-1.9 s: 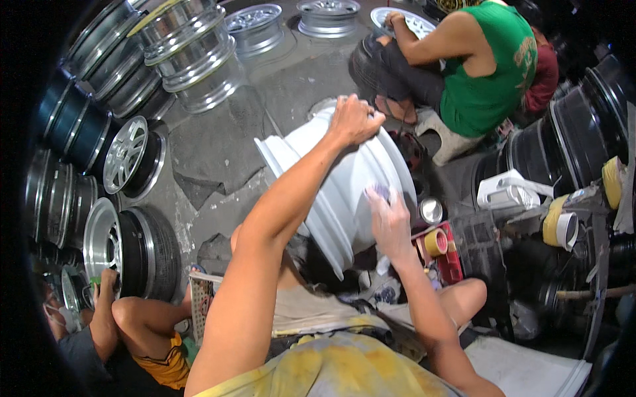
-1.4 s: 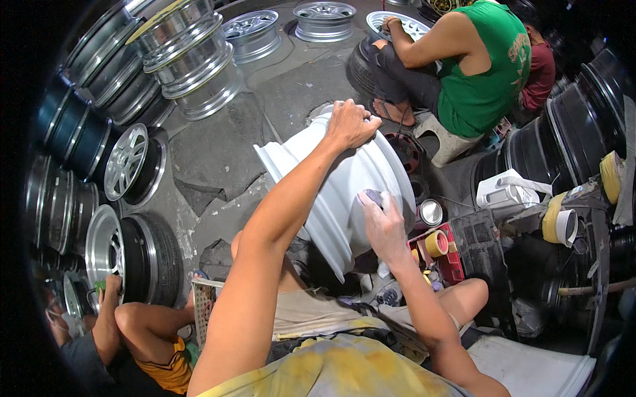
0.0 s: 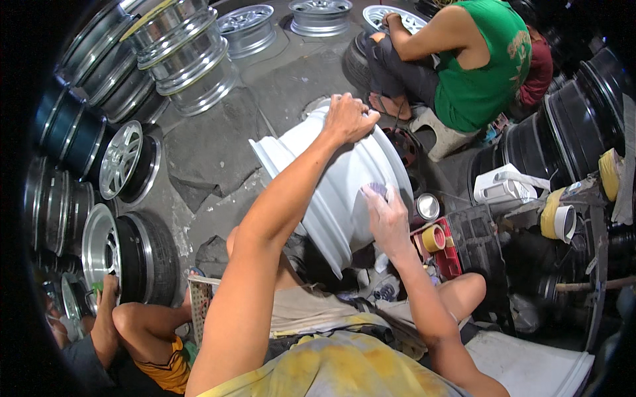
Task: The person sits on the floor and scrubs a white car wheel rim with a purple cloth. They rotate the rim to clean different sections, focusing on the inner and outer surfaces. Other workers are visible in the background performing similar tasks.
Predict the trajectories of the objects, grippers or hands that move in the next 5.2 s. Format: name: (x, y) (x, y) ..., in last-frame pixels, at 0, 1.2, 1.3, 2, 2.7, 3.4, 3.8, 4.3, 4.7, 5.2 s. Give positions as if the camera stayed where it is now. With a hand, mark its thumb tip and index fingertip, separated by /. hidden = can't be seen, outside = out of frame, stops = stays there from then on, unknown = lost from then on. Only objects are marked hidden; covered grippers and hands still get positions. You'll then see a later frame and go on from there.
white wheel rim: (333, 191) (334, 189) (336, 188) (334, 187) (330, 186) (335, 174) (338, 179) stops
purple scrubbing cloth: (377, 191) (376, 179) (375, 179) (380, 191) (383, 194) (400, 236) (398, 236) (391, 233) stops
left hand: (372, 111)/(363, 109) (376, 116)/(366, 114) (378, 117)/(367, 114) (376, 117)/(365, 115) (372, 115)/(362, 114) (336, 107)/(322, 99) (362, 243)/(372, 207) (380, 251)/(385, 214) (384, 226)/(377, 190) (379, 251)/(367, 221)
right hand: (371, 195)/(367, 181) (375, 197)/(370, 180) (373, 194)/(368, 177) (376, 201)/(370, 183) (379, 203)/(374, 185) (402, 247)/(404, 242) (406, 240)/(408, 238) (377, 245)/(378, 242) (386, 247)/(386, 244) (377, 254)/(377, 251)

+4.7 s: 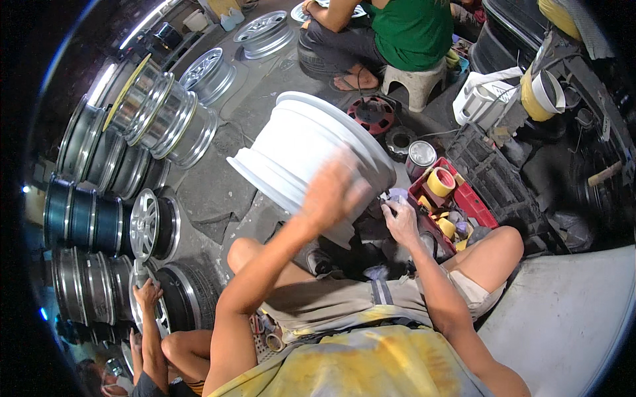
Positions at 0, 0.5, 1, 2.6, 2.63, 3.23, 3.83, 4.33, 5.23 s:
white sanding pad: (400, 226) (400, 226) (400, 226) (397, 213) (398, 210) (378, 143) (408, 148) (421, 169) (382, 164)
left hand: (360, 183)/(342, 154) (359, 207)/(345, 186) (379, 221)/(364, 203) (387, 233)/(380, 231) (388, 230)/(380, 229) (384, 206)/(391, 222) (346, 147)/(316, 112) (356, 163)/(326, 130) (328, 128)/(328, 120)
right hand: (386, 207)/(387, 205) (385, 219)/(385, 217) (391, 257)/(394, 253) (412, 213)/(410, 209) (413, 212)/(411, 208) (400, 144)/(399, 150) (424, 148)/(424, 150) (430, 168)/(434, 173) (377, 170)/(373, 158)

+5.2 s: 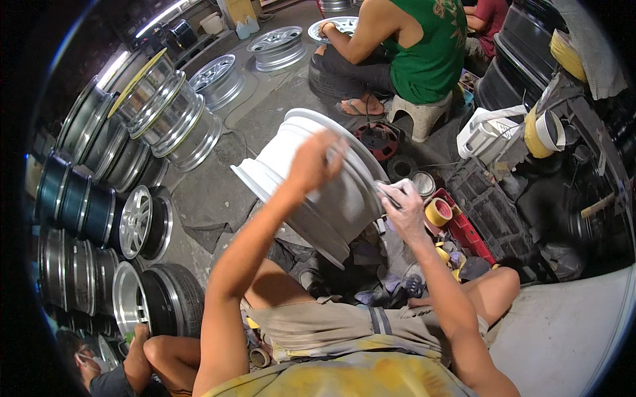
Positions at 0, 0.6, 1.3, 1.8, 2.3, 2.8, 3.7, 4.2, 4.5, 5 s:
white sanding pad: (392, 191) (362, 172) (374, 192) (371, 170) (365, 177) (339, 145) (340, 135) (337, 132) (394, 219) (411, 210)
left hand: (343, 150)/(343, 142) (330, 107)/(318, 119) (335, 111)/(327, 116) (335, 111)/(324, 118) (337, 113)/(328, 115) (342, 111)/(333, 116) (338, 104)/(328, 120) (335, 101)/(322, 118) (318, 98)/(308, 113) (387, 249)/(382, 227)
right hand: (385, 196)/(382, 185) (364, 182)/(354, 166) (371, 201)/(367, 182) (367, 178)/(364, 163) (370, 184)/(360, 172) (347, 154)/(338, 143) (343, 144)/(338, 135) (341, 139)/(335, 130) (387, 221)/(385, 212) (406, 209)/(415, 202)

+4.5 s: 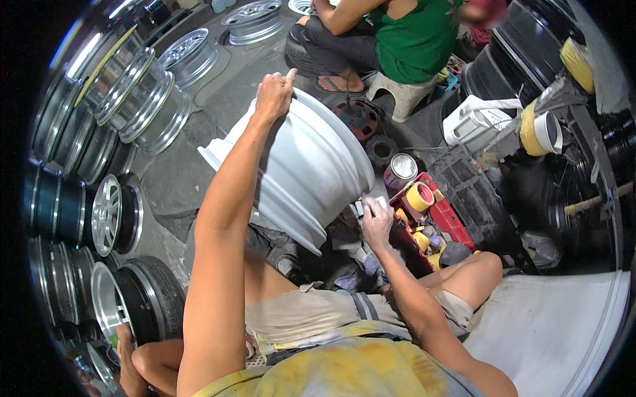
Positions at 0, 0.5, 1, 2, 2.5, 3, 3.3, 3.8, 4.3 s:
white wheel rim: (290, 167) (289, 163) (294, 167) (305, 173) (297, 167) (300, 170) (299, 169) (306, 169) (305, 168)
white sanding pad: (375, 203) (393, 194) (357, 163) (279, 102) hidden hidden hidden hidden hidden
left hand: (298, 74)/(285, 90) (368, 236)/(363, 212) (224, 146)/(207, 138) (247, 169)/(247, 169) (222, 152)/(228, 156) (228, 158)/(234, 163) (225, 155)/(231, 161) (231, 156)/(236, 162) (225, 154)/(237, 161)
right hand: (367, 205)/(365, 196) (387, 194)/(397, 186) (361, 176)/(358, 162) (276, 113)/(283, 109) (306, 165)/(299, 149) (321, 173)/(310, 158) (260, 121)/(268, 118) (255, 124)/(262, 127) (246, 140)/(251, 137)

